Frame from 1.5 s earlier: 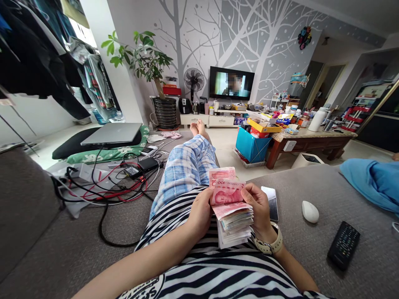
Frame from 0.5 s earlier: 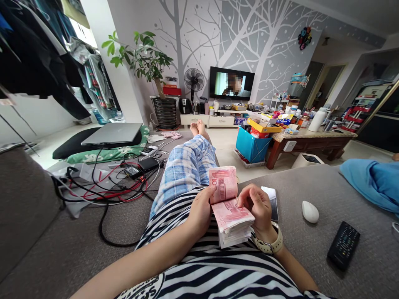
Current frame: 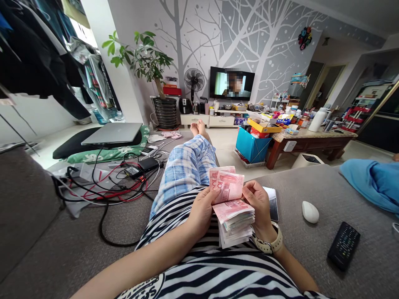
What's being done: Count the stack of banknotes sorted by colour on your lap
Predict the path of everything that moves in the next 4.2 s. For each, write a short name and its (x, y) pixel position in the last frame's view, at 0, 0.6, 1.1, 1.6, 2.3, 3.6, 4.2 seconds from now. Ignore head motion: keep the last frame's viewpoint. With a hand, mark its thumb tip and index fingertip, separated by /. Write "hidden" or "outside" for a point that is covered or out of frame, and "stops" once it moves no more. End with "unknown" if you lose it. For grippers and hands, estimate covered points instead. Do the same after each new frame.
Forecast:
right hand: (242, 187)/(244, 193) (243, 186)/(244, 199) (242, 188)/(241, 197) (243, 188)/(241, 196) (244, 190)/(242, 199) (246, 189)/(243, 201) (242, 186)/(243, 193)

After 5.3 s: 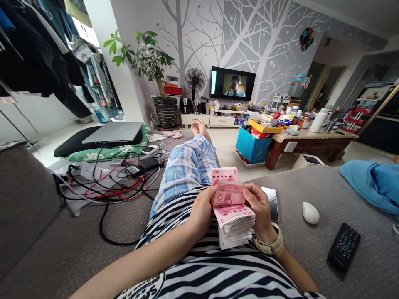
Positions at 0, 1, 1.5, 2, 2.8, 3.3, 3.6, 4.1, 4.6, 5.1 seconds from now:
left hand: (218, 188)/(225, 190) (219, 187)/(224, 191) (226, 191)/(227, 189) (217, 189)/(222, 191) (218, 190)/(225, 191) (217, 192)/(225, 192) (218, 192)/(225, 191) (216, 187)/(222, 191) (225, 190)/(227, 189) (215, 187)/(221, 189)

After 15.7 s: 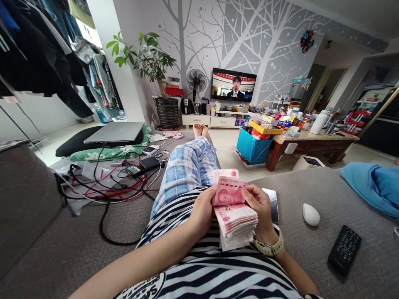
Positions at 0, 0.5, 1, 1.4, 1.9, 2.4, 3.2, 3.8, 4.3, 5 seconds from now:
left hand: (218, 190)/(225, 190) (220, 189)/(226, 190) (221, 186)/(225, 190) (225, 189)/(228, 187) (227, 191)/(229, 189) (219, 188)/(223, 189) (220, 190)/(226, 189) (222, 187)/(226, 188) (226, 190)/(228, 189) (217, 188)/(223, 187)
right hand: (243, 189)/(241, 197) (243, 189)/(241, 195) (251, 189)/(244, 196) (244, 188)/(246, 194) (241, 188)/(242, 196) (242, 188)/(245, 198) (243, 189)/(242, 194) (246, 189)/(244, 196) (241, 188)/(245, 199) (242, 189)/(244, 200)

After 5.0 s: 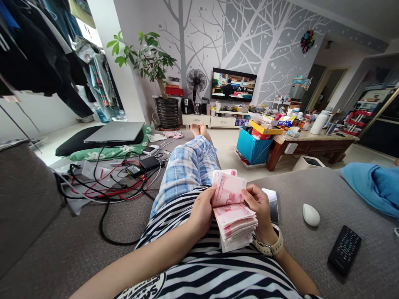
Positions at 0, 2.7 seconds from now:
right hand: (242, 190)/(244, 200) (230, 205)/(230, 202)

